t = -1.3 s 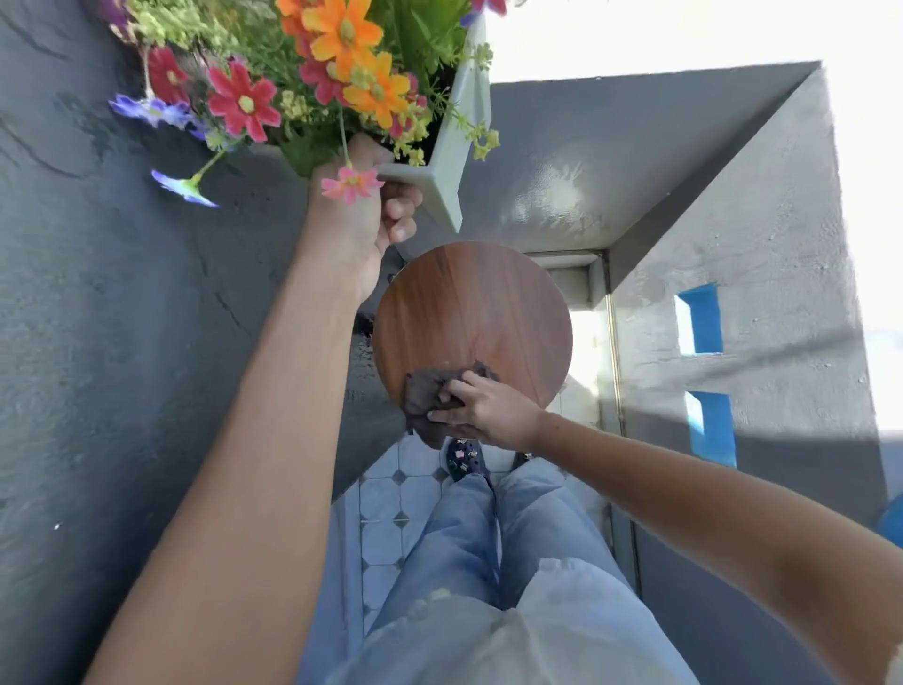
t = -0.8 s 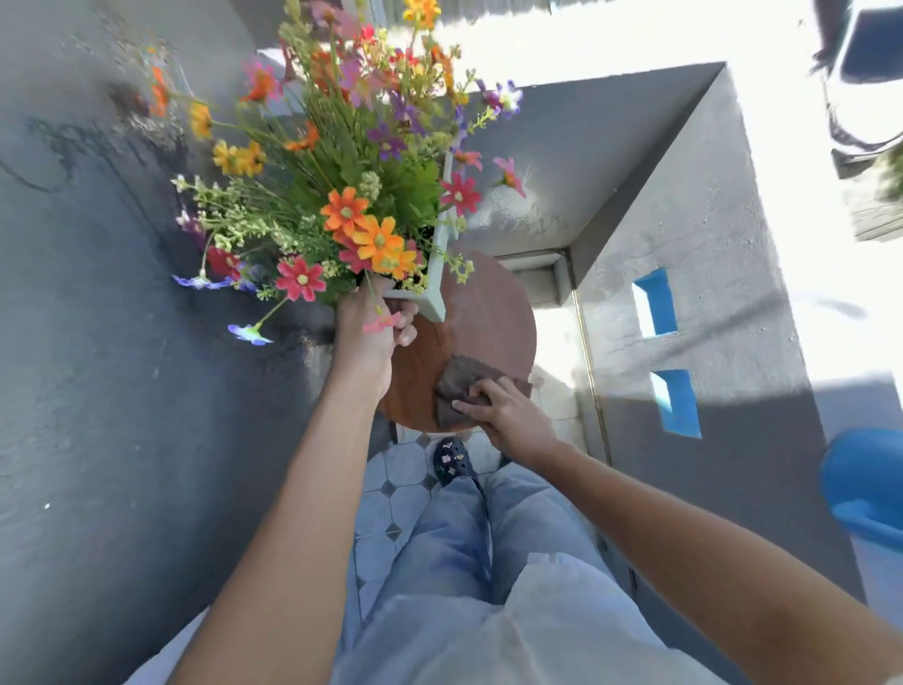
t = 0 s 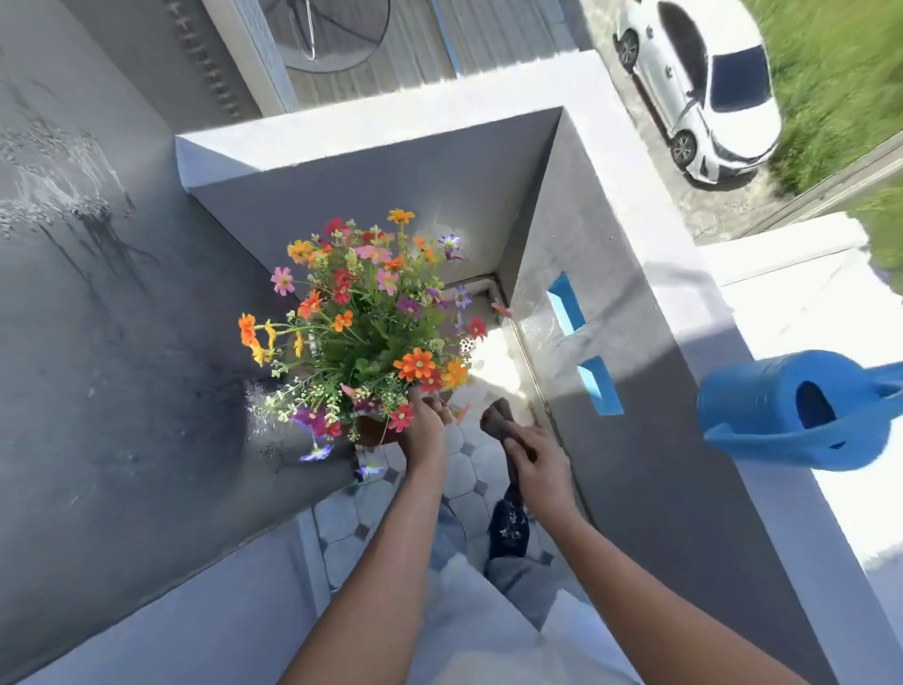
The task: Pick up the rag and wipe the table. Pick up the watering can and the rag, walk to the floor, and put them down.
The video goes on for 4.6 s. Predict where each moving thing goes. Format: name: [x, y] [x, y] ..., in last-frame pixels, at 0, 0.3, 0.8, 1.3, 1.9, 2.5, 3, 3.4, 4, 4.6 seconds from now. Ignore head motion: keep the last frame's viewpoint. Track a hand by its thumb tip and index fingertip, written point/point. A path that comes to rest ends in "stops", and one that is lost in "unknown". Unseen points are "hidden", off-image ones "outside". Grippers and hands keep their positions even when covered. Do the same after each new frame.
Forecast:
dark brown rag: [499, 427] [557, 423] outside outside [758, 423] [531, 405] [514, 401] [511, 407] [493, 407] [489, 394]
blue plastic watering can: [797, 411] [797, 411] [797, 411] [799, 400] [654, 387] [500, 387] [493, 391] [505, 391] stops
left hand: [412, 387]/[442, 409] [451, 394]/[465, 405] [863, 377]/[880, 390] outside [654, 351]/[670, 384] [491, 378]/[492, 398] [488, 391]/[485, 400] [510, 397]/[502, 402] [473, 404]/[479, 405] [475, 390]/[464, 384]
right hand: [509, 442]/[499, 422] [565, 427]/[554, 405] outside outside [768, 417]/[756, 400] [539, 400]/[532, 408] [523, 394]/[515, 396] [514, 404]/[509, 400] [502, 393]/[514, 401] [511, 388]/[514, 382]

